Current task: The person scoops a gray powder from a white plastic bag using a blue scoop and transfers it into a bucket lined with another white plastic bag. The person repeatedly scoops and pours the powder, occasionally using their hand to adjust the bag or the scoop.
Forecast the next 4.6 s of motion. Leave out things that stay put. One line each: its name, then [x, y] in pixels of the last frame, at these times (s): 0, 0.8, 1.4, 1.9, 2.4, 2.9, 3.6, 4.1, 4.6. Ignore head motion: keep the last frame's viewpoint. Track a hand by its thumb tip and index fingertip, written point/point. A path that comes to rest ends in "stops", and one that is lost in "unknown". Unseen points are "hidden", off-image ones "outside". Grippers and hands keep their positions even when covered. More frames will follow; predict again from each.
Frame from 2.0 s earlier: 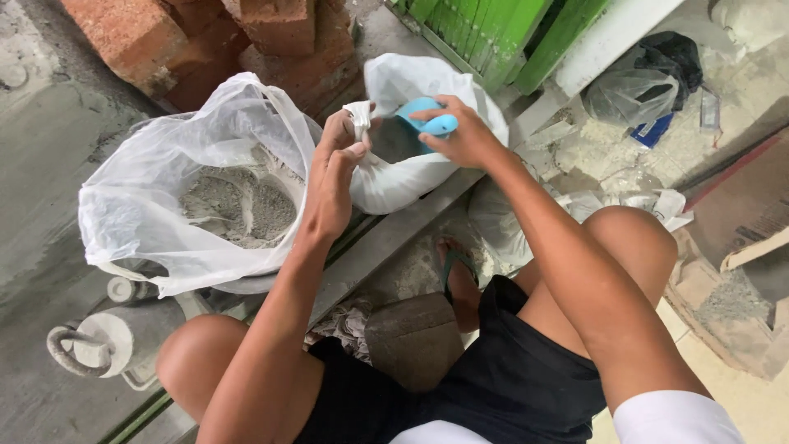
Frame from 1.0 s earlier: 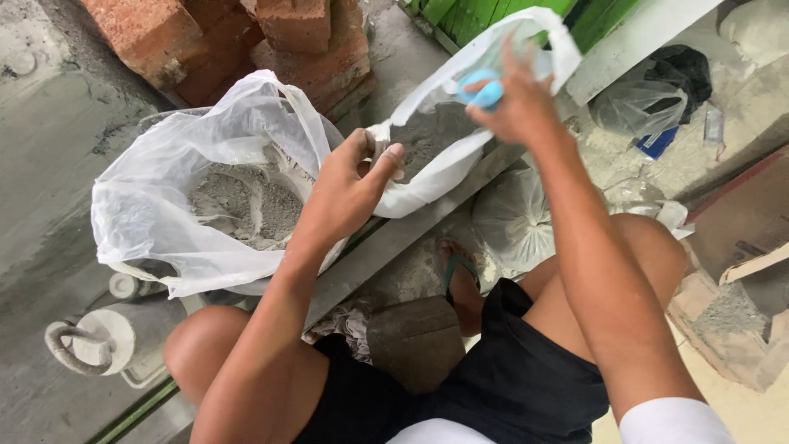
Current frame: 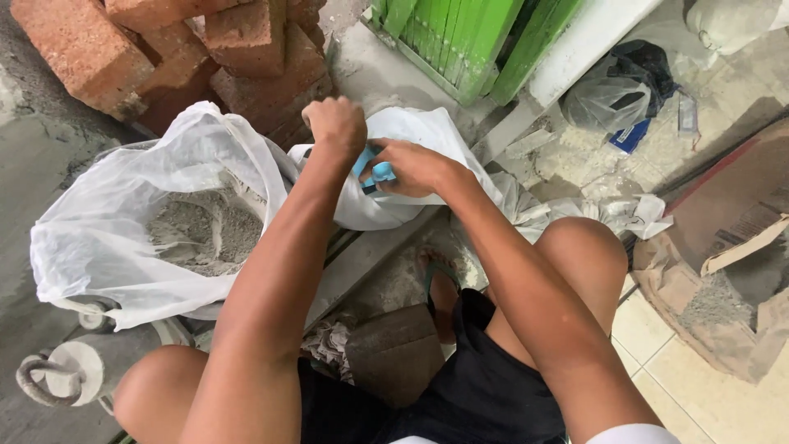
blue plastic scoop: [372, 169] [390, 144] [430, 91] [371, 158] [362, 133] [370, 48] [139, 220] [146, 244] [179, 198]
small white plastic bag: [407, 166] [384, 158] [393, 155] [393, 176] [393, 184] [378, 193] stops
large translucent bag of gray powder: [166, 220] [166, 220] [166, 220] [166, 220] [166, 220] [166, 220] [166, 221] [148, 241] [156, 231]
left hand: [349, 126]/[348, 130] [378, 171]/[376, 141] [362, 260]/[355, 260] [357, 233]/[352, 227] [348, 253]/[347, 226] [250, 198]/[220, 177] [67, 259]/[102, 269] [31, 266]/[81, 267] [40, 251]/[94, 244]
right hand: [371, 186]/[364, 178] [389, 161]/[398, 161] [432, 116]/[427, 97] [382, 178]/[364, 167] [365, 139]/[345, 107] [470, 26]/outside [161, 236]/[118, 204] [152, 253]/[133, 234] [187, 176]/[194, 166]

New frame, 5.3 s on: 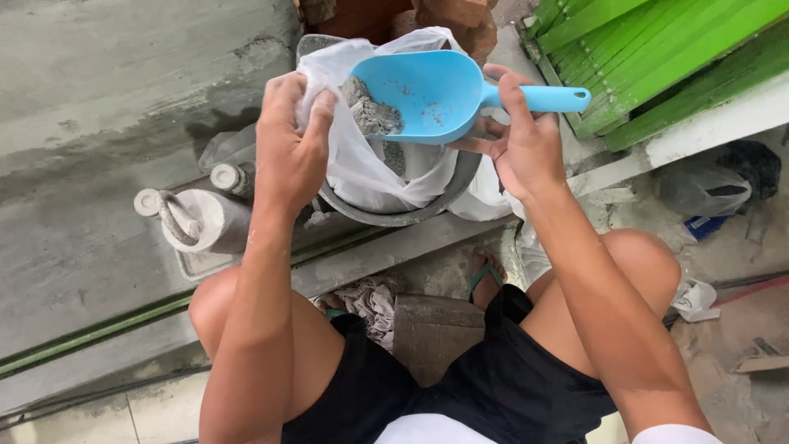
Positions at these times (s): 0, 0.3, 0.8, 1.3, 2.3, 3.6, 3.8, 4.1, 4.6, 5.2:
blue plastic scoop: [444, 96] [473, 87] [571, 89] [633, 149] [552, 138] [549, 73] [546, 38] [550, 43] [527, 96] [454, 117]
small white plastic bag: [487, 191] [487, 191] [487, 191] [487, 191] [520, 161] [541, 174] stops
large translucent bag of gray powder: [385, 130] [384, 126] [384, 126] [384, 126] [384, 126] [384, 126] [384, 126] [384, 134] [405, 147] [405, 147]
left hand: [326, 93]/[323, 110] [313, 70]/[289, 43] [464, 82]/[464, 55] [547, 228]/[493, 212] [476, 185]/[485, 198] [475, 184]/[458, 166] [496, 130]/[441, 89] [507, 90]/[499, 96] [547, 143]/[545, 110] [369, 93]/[311, 15]
right hand: [505, 81]/[486, 73] [555, 84]/[530, 70] [680, 106]/[644, 90] [724, 156]/[690, 143] [545, 165]/[539, 145] [635, 90]/[638, 28] [613, 40]/outside [625, 63]/outside [559, 138]/[547, 76] [444, 148]/[430, 125]

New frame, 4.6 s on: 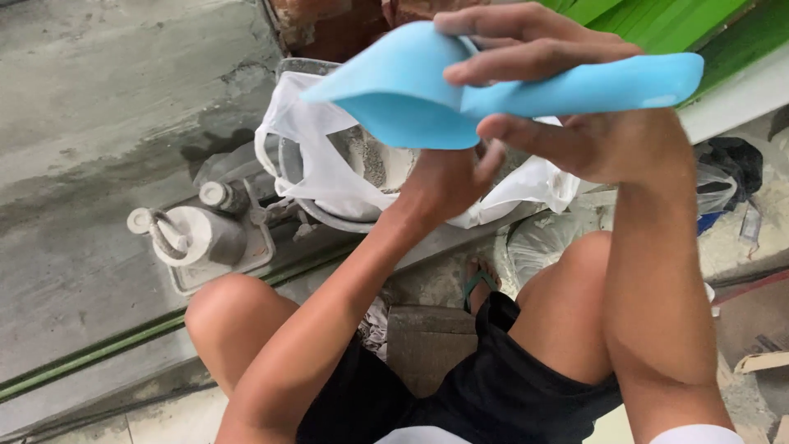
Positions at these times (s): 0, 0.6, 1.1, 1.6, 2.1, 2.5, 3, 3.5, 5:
blue plastic scoop: [444, 92] [407, 121] [374, 146] [384, 136] [412, 121] [455, 96] [569, 91] [605, 152] [562, 109]
large translucent bag of gray powder: [351, 154] [351, 154] [345, 135] [344, 142] [354, 143] [369, 134] stops
left hand: [500, 142]/[497, 111] [337, 105]/[278, 37] [306, 81]/[303, 105] [291, 97]/[304, 83] [288, 73]/[305, 82] [263, 34]/[268, 19] [437, 65]/[431, 24] [530, 217]/[521, 167] [504, 225]/[496, 160]
right hand: [479, 129]/[457, 73] [401, 150]/[385, 129] [383, 146]/[384, 137] [406, 124]/[402, 113] [467, 104]/[456, 99] [540, 89]/[521, 80] [681, 108]/[653, 94] [677, 149]/[657, 143] [590, 91]/[586, 65]

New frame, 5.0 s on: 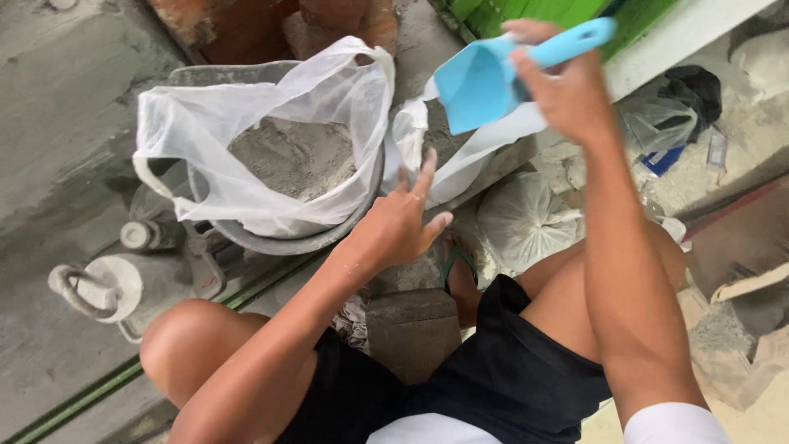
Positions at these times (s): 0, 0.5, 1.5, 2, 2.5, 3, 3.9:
blue plastic scoop: [491, 80] [465, 12] [274, 159] [288, 136] [325, 80] [527, 43] [447, 128]
small white plastic bag: [456, 148] [456, 148] [456, 148] [456, 148] [456, 148] [456, 148] [456, 127]
large translucent bag of gray powder: [274, 146] [274, 146] [247, 171] [254, 172] [255, 145] stops
left hand: [450, 217]/[432, 147] [305, 150]/[302, 122] [153, 169]/[199, 191] [148, 157]/[177, 175] [36, 168]/outside [372, 100]/[324, 37] [387, 93]/[409, 56]
right hand: [517, 55]/[508, 27] [581, 35]/outside [278, 144]/[273, 136] [323, 113]/[319, 106] [406, 63]/[392, 55] [647, 45]/[615, 30] [440, 142]/[432, 124]

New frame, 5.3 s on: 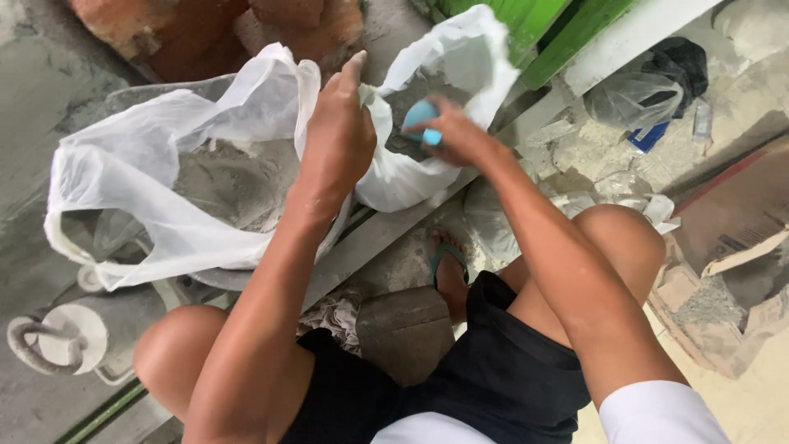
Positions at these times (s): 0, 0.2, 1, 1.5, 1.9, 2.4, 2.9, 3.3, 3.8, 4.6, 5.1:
blue plastic scoop: [422, 121] [440, 118] [418, 127] [484, 25] [312, 94] [227, 186] [219, 198] [249, 176] [276, 129] [554, 26] [539, 20]
small white plastic bag: [425, 123] [456, 112] [430, 122] [395, 155] [395, 155] [395, 155] [395, 155] [395, 155] [395, 155] [395, 155] [420, 126]
large translucent bag of gray powder: [191, 173] [191, 173] [191, 173] [191, 173] [216, 186] [168, 218] [167, 225] [197, 216] [220, 200] [217, 175] [217, 175]
left hand: [349, 109]/[358, 55] [392, 132]/[415, 98] [396, 155]/[405, 138] [263, 97]/[249, 91] [161, 164]/[84, 137] [73, 197]/[104, 230] [68, 203]/[103, 233] [81, 172]/[101, 225] [75, 138]/[73, 184] [487, 169]/[466, 138] [449, 117]/[405, 111]
right hand: [430, 152]/[409, 135] [432, 129]/[416, 108] [413, 162]/[406, 123] [543, 10]/outside [399, 119]/[381, 2] [245, 216]/[202, 197] [199, 204]/[197, 162] [250, 168]/[254, 132] [323, 115]/[316, 70] [644, 54]/[628, 3] [627, 30]/outside

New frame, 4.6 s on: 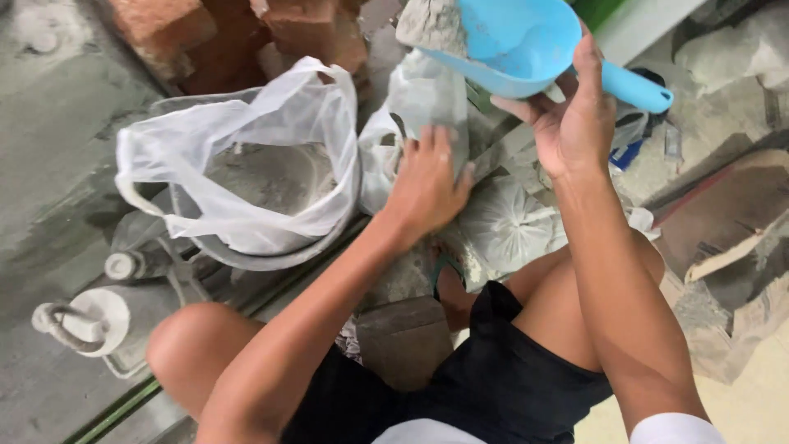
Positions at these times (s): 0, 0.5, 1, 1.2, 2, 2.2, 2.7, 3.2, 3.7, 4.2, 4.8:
blue plastic scoop: [518, 43] [507, 41] [505, 72] [500, 94] [471, 79] [480, 73] [486, 93] [477, 99] [412, 131] [424, 121] [462, 110]
small white plastic bag: [413, 136] [415, 142] [415, 156] [414, 149] [412, 160] [402, 161] [411, 157] [415, 146] [417, 132] [418, 143] [409, 156]
left hand: [472, 164]/[454, 140] [441, 133]/[401, 129] [425, 167]/[415, 146] [426, 179]/[371, 122] [434, 129]/[425, 133] [487, 143]/[487, 126] [434, 160]/[394, 127] [445, 167]/[366, 110] [448, 168]/[369, 109] [427, 227]/[403, 172] [434, 189]/[400, 136]
right hand: [584, 59]/[574, 27] [574, 46]/[558, 27] [579, 51]/[550, 56] [558, 64]/[539, 74] [537, 56]/[517, 57] [549, 46]/[521, 56] [543, 58]/[532, 76] [514, 65]/[503, 74] [409, 144]/[399, 122] [419, 144]/[407, 123] [469, 99]/[470, 62]

